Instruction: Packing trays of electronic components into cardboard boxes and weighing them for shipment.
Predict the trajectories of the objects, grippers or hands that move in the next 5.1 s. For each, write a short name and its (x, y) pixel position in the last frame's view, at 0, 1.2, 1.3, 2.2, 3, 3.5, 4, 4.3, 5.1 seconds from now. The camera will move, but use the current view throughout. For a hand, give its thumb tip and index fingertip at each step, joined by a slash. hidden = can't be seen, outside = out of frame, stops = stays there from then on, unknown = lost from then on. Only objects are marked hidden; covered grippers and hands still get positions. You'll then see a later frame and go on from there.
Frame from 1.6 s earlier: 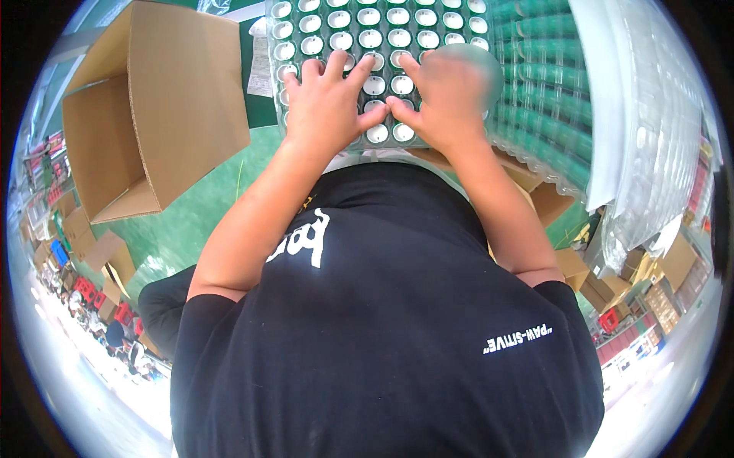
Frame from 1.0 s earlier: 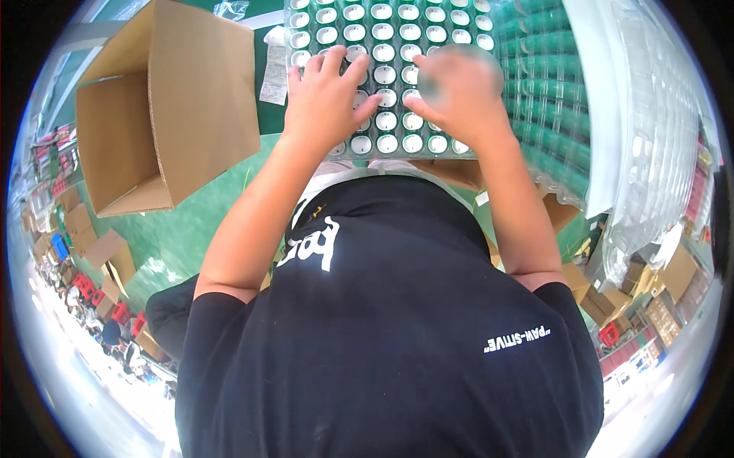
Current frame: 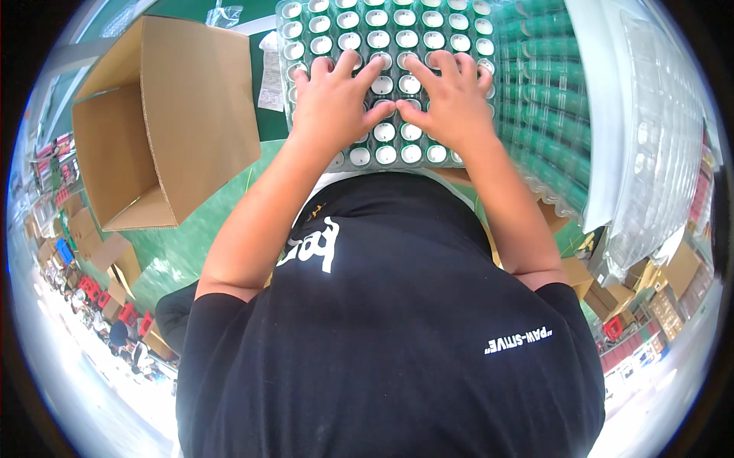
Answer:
left hand: (388, 105)/(377, 63) (382, 83)/(373, 40) (383, 85)/(374, 40) (390, 86)/(377, 40) (376, 73)/(361, 39) (382, 61)/(367, 22) (389, 63)/(376, 22) (390, 62)/(377, 23) (383, 42)/(371, 3)
right hand: (405, 104)/(408, 62) (397, 87)/(413, 44) (401, 87)/(413, 43) (403, 78)/(412, 40) (409, 74)/(410, 43) (409, 57)/(418, 21) (404, 59)/(408, 22) (404, 60)/(409, 22) (403, 39)/(408, 3)

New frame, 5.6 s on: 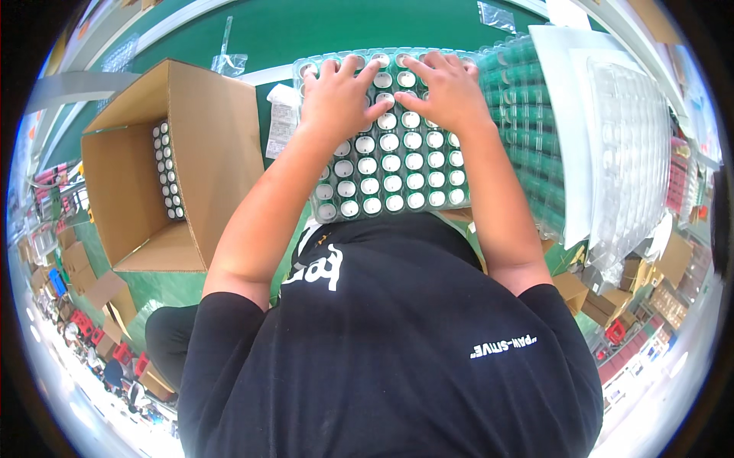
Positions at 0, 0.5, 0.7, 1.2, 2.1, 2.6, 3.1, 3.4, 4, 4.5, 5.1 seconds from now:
clear plastic tray of round white and green components: (395, 129) (395, 129) (395, 129) (395, 129) (387, 141) (377, 164) (357, 179) (350, 188) (328, 209) (330, 220) (352, 224)
left hand: (385, 102)/(376, 62) (388, 98)/(376, 60) (388, 97)/(377, 58) (333, 119)/(308, 95) (306, 148)/(288, 131) (252, 187)/(272, 138) (266, 219)/(252, 165) (265, 219)/(248, 171) (242, 233)/(231, 190) (258, 204)/(247, 192) (255, 202)/(239, 183)
right hand: (402, 94)/(404, 59) (398, 90)/(404, 59) (396, 88)/(403, 57) (461, 115)/(484, 90) (476, 124)/(470, 113) (534, 129)/(501, 112) (546, 134)/(506, 110) (541, 135)/(500, 102) (536, 145)/(501, 96) (523, 166)/(501, 102) (498, 177)/(514, 110)

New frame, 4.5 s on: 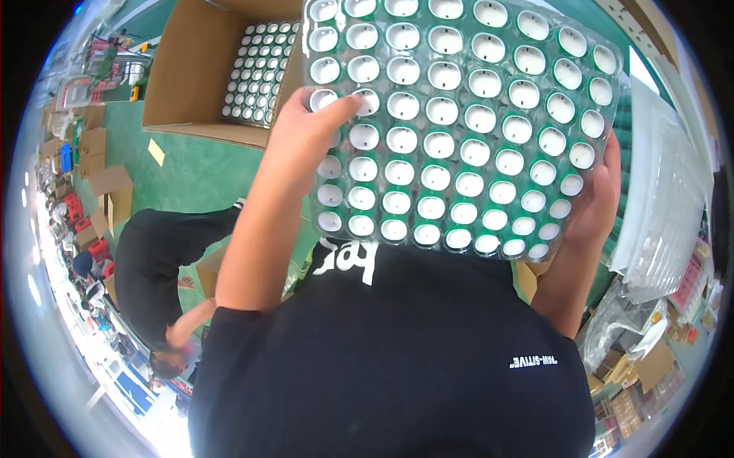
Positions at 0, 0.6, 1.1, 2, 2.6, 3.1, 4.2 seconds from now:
clear plastic tray of round white and green components: (450, 126) (466, 135) (416, 89) (226, 51) (291, 62) (287, 72) (240, 70)
left hand: (361, 98)/(341, 94) (360, 93)/(336, 83) (315, 51)/(317, 59) (201, 24)/(203, 31) (255, 36)/(253, 49) (255, 53)/(260, 63) (411, 188)/(420, 165)
right hand: (607, 163)/(593, 117) (584, 166)/(602, 126) (583, 122)/(564, 94) (297, 9)/(291, 22) (335, 14)/(352, 30) (310, 45)/(329, 48) (479, 213)/(493, 186)

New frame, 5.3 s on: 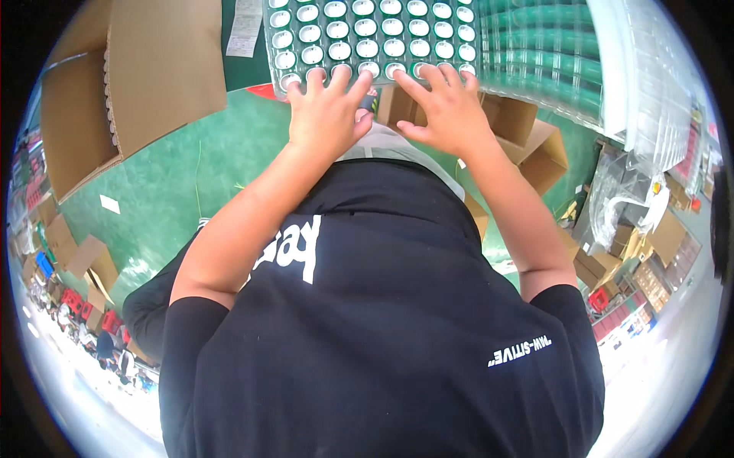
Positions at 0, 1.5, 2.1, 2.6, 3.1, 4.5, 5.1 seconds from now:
left hand: (363, 116)/(367, 71) (352, 112)/(357, 67) (356, 99)/(360, 52) (360, 97)/(361, 53) (361, 95)/(365, 52) (367, 73)/(359, 31) (368, 71)/(365, 29)
right hand: (405, 121)/(399, 74) (396, 111)/(400, 66) (396, 95)/(397, 52) (389, 90)/(391, 53) (385, 94)/(392, 52) (390, 72)/(393, 31) (380, 70)/(391, 29)

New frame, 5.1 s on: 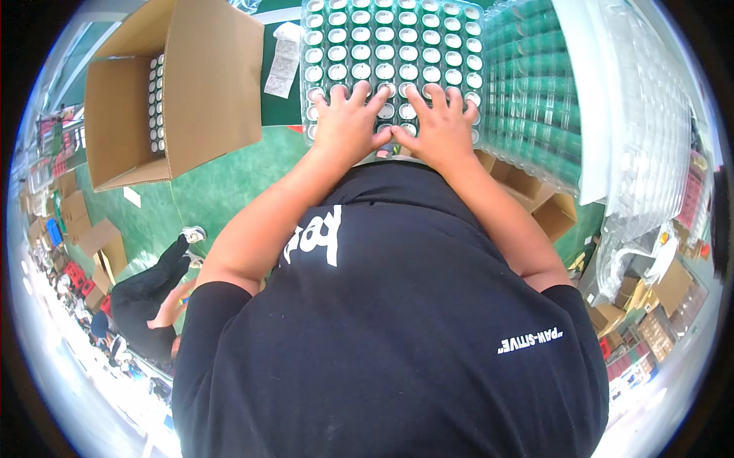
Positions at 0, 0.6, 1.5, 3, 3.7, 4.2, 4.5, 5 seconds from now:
left hand: (386, 128)/(387, 89) (373, 116)/(370, 82) (386, 108)/(383, 71) (387, 92)/(384, 53) (379, 96)/(374, 56) (374, 70)/(368, 35) (388, 73)/(382, 39) (388, 71)/(378, 36)
right hand: (397, 128)/(410, 91) (409, 123)/(419, 86) (398, 110)/(407, 72) (402, 91)/(407, 55) (407, 84)/(414, 52) (399, 70)/(408, 37) (397, 68)/(406, 37) (394, 66)/(405, 36)

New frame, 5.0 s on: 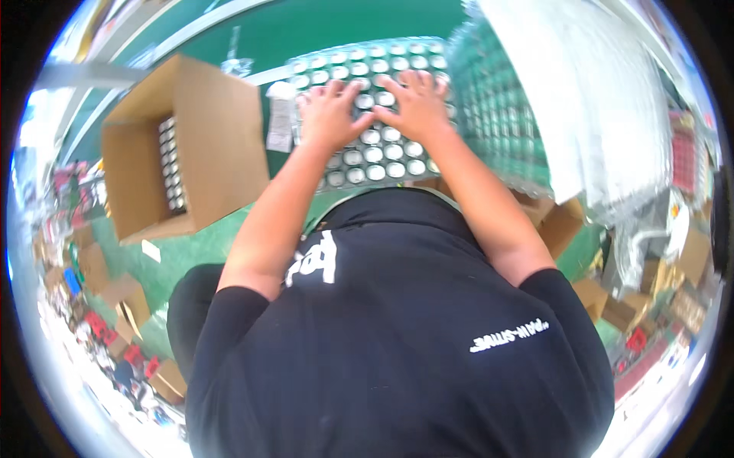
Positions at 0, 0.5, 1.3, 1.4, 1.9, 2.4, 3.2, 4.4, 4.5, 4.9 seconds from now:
left hand: (373, 116)/(359, 85) (375, 114)/(362, 84) (374, 107)/(362, 74) (376, 107)/(365, 74) (378, 104)/(364, 71) (378, 106)/(364, 72) (373, 100)/(355, 71) (373, 90)/(361, 58) (374, 86)/(361, 56) (347, 91)/(338, 66)
right hand: (377, 111)/(383, 80) (388, 93)/(398, 67) (391, 100)/(391, 69) (392, 101)/(390, 69) (384, 102)/(385, 71) (386, 100)/(386, 69) (392, 94)/(393, 66) (384, 85)/(382, 55) (383, 83)/(382, 54) (401, 84)/(406, 56)

